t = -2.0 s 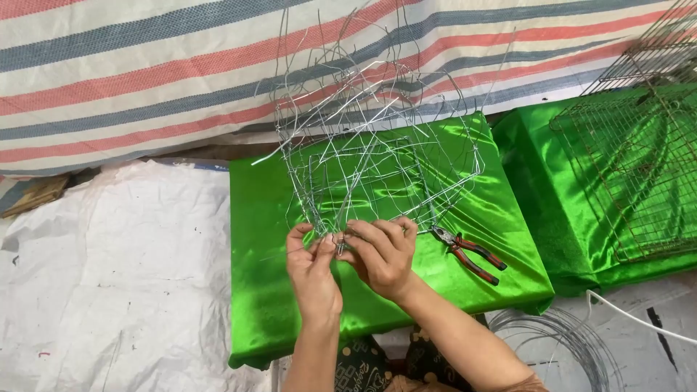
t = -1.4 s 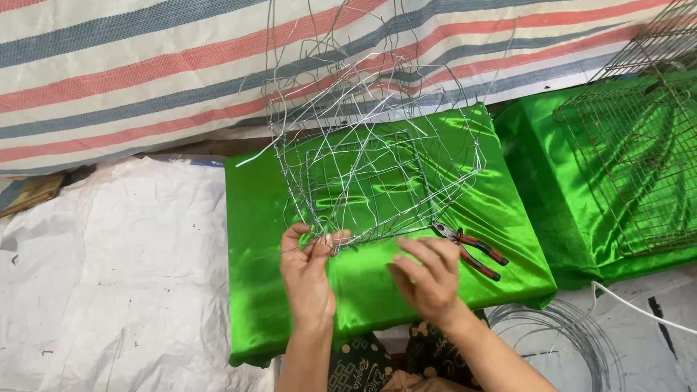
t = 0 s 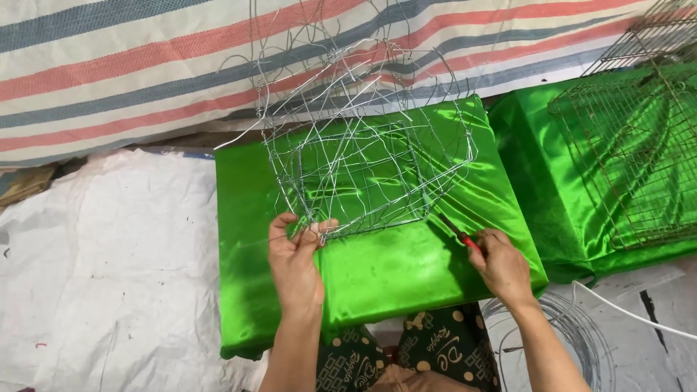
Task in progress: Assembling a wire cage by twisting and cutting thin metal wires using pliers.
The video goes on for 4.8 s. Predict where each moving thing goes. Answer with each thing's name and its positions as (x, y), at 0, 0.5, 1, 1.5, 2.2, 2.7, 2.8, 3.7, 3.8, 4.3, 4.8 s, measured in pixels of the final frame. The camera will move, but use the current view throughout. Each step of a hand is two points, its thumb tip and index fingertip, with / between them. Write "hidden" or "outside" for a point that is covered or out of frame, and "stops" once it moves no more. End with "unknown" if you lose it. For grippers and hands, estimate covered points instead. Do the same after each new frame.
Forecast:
red and black pliers: (466, 240) (381, 325) (336, 300) (337, 300) (335, 298) (342, 300) (342, 301) (346, 299) (346, 311) (341, 302) (347, 297)
left hand: (313, 228)/(291, 217) (311, 226)/(293, 215) (316, 226)/(298, 215) (321, 226)/(302, 218) (318, 224)/(303, 217) (319, 222)/(303, 215) (322, 224)/(302, 212) (318, 224)/(299, 212) (318, 223)/(299, 211) (319, 220)/(304, 213) (319, 220)/(305, 213)
right hand: (465, 252)/(475, 252) (396, 376)/(387, 354) (348, 344)/(330, 318) (353, 337)/(302, 312) (339, 315)/(329, 311) (337, 312)/(319, 296) (335, 316)/(340, 322) (340, 332)/(340, 325) (344, 347)/(333, 334) (337, 338)/(323, 318) (337, 306)/(319, 296)

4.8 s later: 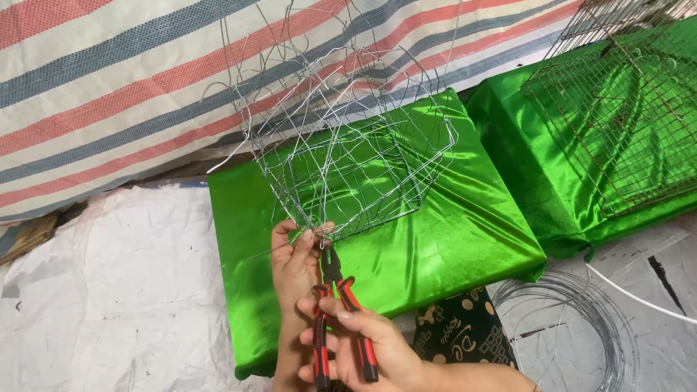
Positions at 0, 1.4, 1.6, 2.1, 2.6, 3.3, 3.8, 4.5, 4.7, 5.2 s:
red and black pliers: (338, 303) (327, 303) (324, 307) (325, 305) (328, 313) (330, 314) (328, 315) (339, 308) (343, 300) (351, 285)
left hand: (309, 232)/(295, 227) (307, 236)/(293, 230) (308, 235)/(293, 231) (309, 238)/(296, 233) (321, 238)/(306, 234) (327, 235)/(311, 233) (324, 236)/(308, 236) (319, 239)/(305, 235) (315, 238)/(300, 233) (309, 242)/(297, 238)
right hand: (335, 313)/(317, 306) (325, 320)/(305, 314) (321, 338)/(304, 325) (327, 323)/(307, 318) (332, 338)/(314, 327) (337, 344)/(315, 329) (332, 345)/(310, 329) (339, 330)/(327, 327) (340, 337)/(339, 334) (357, 314)/(352, 310)

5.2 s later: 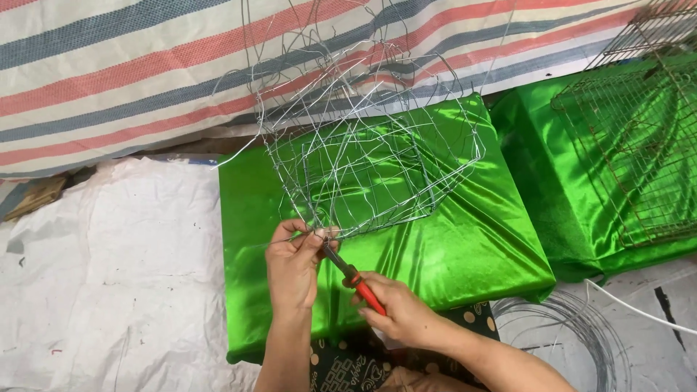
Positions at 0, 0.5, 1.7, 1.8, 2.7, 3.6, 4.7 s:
red and black pliers: (357, 282) (364, 292) (378, 275) (375, 284) (375, 276) (368, 270) (380, 267)
unfinished silver wire cage: (359, 147) (363, 141) (353, 151) (349, 150) (354, 154) (344, 150) (344, 153)
left hand: (320, 234)/(307, 229) (307, 251)/(300, 238) (332, 259)/(333, 247) (334, 262)/(338, 253) (347, 261)/(341, 251) (335, 252)/(337, 246) (314, 258)/(314, 252)
right hand: (360, 312)/(355, 308) (367, 335)/(351, 316) (381, 317)/(380, 300) (384, 327)/(373, 309) (378, 317)/(385, 308) (386, 295)/(400, 298) (405, 279)/(408, 268)

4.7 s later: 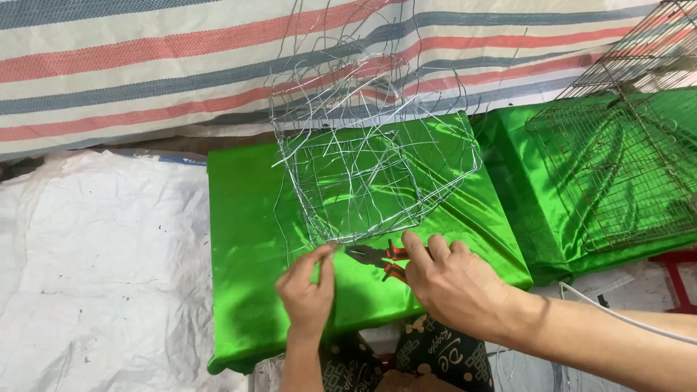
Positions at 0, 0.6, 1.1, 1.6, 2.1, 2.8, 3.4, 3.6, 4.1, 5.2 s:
red and black pliers: (396, 264) (391, 259) (390, 272) (390, 260) (383, 260) (384, 252) (392, 255) (392, 256) (395, 262) (388, 291)
unfinished silver wire cage: (365, 150) (368, 150) (366, 151) (365, 154) (363, 154) (364, 153) (364, 151) (365, 149) (365, 149) (379, 157)
left hand: (329, 254)/(329, 248) (345, 233)/(339, 229) (346, 231)/(339, 230) (341, 235)/(334, 230) (344, 236)/(336, 229) (351, 236)/(347, 226) (358, 237)/(350, 226) (359, 237)/(353, 224) (352, 230)/(346, 226) (326, 266)/(325, 256)
right hand: (423, 274)/(423, 264) (421, 262)/(415, 253) (397, 280)/(407, 275) (393, 272)/(394, 247) (394, 276)/(395, 255) (424, 253)/(412, 251) (430, 267)/(429, 265) (444, 263)/(442, 272) (438, 277)/(433, 278) (401, 314)/(396, 307)

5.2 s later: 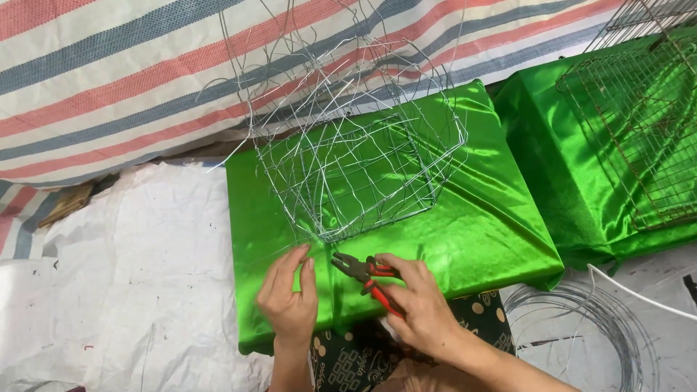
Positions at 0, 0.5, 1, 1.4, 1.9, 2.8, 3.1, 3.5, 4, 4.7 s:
red and black pliers: (375, 281) (373, 287) (367, 294) (365, 287) (361, 285) (357, 287) (349, 291) (397, 288) (377, 250) (365, 252)
left hand: (307, 259)/(304, 249) (322, 252)/(321, 247) (318, 253)/(320, 244) (300, 258)/(305, 250) (312, 239)/(300, 224) (318, 244)/(289, 223) (313, 237)/(294, 209) (317, 243)/(305, 209) (339, 266)/(347, 254) (337, 231)/(339, 242)
right hand: (388, 303)/(382, 296) (380, 327)/(366, 313) (376, 338)/(360, 329) (370, 329)/(361, 325) (375, 324)/(361, 320) (373, 330)/(369, 317) (362, 339)/(353, 324) (411, 303)/(402, 287) (402, 266)/(392, 251) (396, 266)/(389, 256)

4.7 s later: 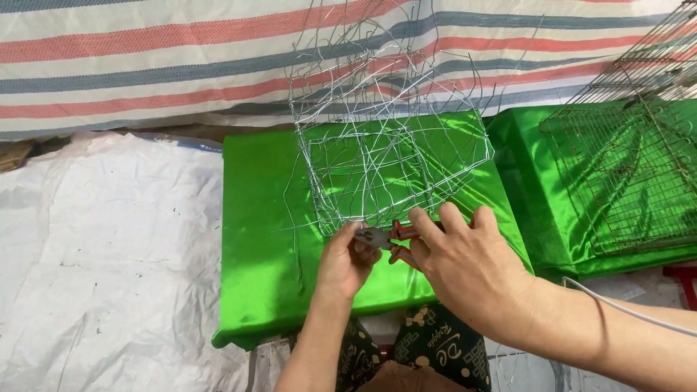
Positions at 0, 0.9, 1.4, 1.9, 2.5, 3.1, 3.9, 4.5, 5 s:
red and black pliers: (401, 242) (412, 240) (414, 241) (402, 235) (407, 235) (407, 240) (386, 254) (390, 270) (409, 255)
left hand: (360, 222)/(360, 233) (365, 221)/(364, 225) (365, 225)/(368, 229) (364, 222)/(367, 231) (363, 221)/(363, 225) (344, 228)/(329, 203) (342, 213)/(343, 223) (345, 219)/(342, 225) (347, 226)/(326, 206)
right hand: (433, 257)/(423, 247) (456, 241)/(446, 232) (454, 249)/(438, 238) (442, 241)/(438, 223) (433, 226)/(419, 201) (406, 241)/(426, 223) (400, 257)/(398, 251) (389, 301)/(386, 281) (409, 283)/(407, 255)

